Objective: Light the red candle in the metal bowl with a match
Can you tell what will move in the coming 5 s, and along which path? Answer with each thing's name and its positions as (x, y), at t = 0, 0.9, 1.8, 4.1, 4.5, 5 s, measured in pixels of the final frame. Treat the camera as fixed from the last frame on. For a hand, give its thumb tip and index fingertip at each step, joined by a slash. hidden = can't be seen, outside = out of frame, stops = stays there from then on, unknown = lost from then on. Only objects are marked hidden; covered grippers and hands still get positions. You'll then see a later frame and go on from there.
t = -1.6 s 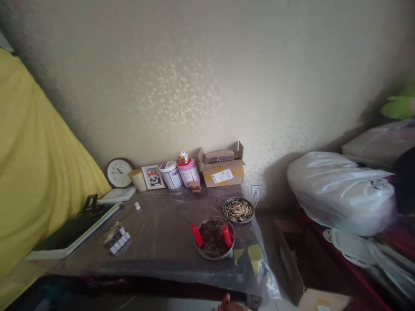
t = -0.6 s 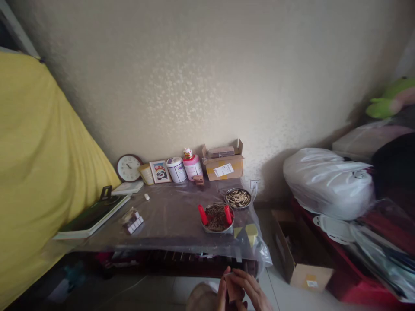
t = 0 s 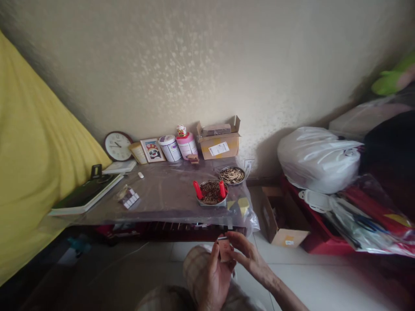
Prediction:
small brown matchbox: (224, 250) (229, 255) (232, 256) (222, 238) (225, 234) (224, 234)
left hand: (218, 244)/(223, 238) (224, 246)/(231, 247) (225, 246)/(230, 239) (215, 234)/(217, 230) (216, 230)/(217, 223) (214, 229)/(213, 222)
right hand: (231, 250)/(227, 235) (234, 239)/(230, 244) (238, 238)/(237, 242) (237, 238)/(237, 241) (243, 225)/(243, 219) (238, 238)/(234, 233)

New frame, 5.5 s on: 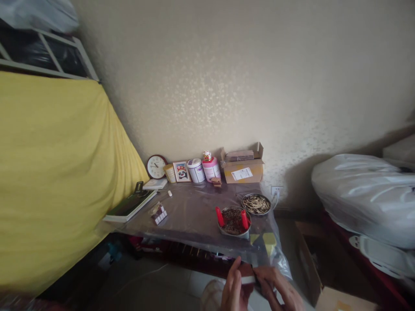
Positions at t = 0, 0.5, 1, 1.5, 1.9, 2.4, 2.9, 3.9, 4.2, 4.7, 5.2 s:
small brown matchbox: (246, 274) (247, 274) (247, 275) (243, 270) (241, 266) (242, 270) (245, 269) (245, 270) (245, 270) stops
wooden matchstick: hidden hidden hidden (255, 262) (255, 251) (267, 240) (251, 266) (252, 267) (266, 273) (274, 237) (254, 259)
left hand: (236, 269)/(239, 259) (244, 277)/(241, 264) (244, 276)/(242, 267) (239, 268)/(240, 264) (237, 266)/(239, 262) (238, 267)/(240, 264) (241, 271)/(241, 264) (239, 273)/(241, 265) (240, 270)/(241, 263) (244, 273)/(245, 267) (241, 272)/(243, 264)
right hand: (263, 285)/(258, 274) (263, 287)/(258, 275) (262, 284)/(257, 274) (265, 271)/(260, 270) (268, 263)/(262, 262) (274, 246)/(271, 245) (258, 272)/(255, 273) (262, 273)/(255, 271) (270, 278)/(262, 274) (280, 242)/(279, 241) (270, 275)/(263, 272)

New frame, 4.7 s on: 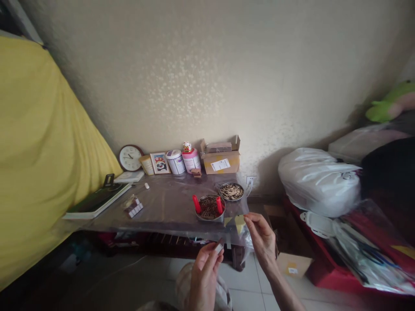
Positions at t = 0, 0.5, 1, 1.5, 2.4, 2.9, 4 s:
small brown matchbox: (219, 249) (218, 247) (216, 249) (223, 250) (221, 259) stops
wooden matchstick: (242, 217) (223, 236) (239, 221) (244, 214) (232, 209) (226, 201) (221, 197)
left hand: (215, 248)/(217, 244) (212, 248)/(214, 242) (212, 248)/(214, 244) (215, 255)/(217, 251) (213, 263)/(215, 258) stops
right hand: (247, 220)/(246, 220) (235, 246)/(230, 245) (245, 224)/(242, 224) (250, 217)/(248, 219) (238, 210)/(239, 211) (233, 203)/(233, 205) (227, 197)/(227, 199)

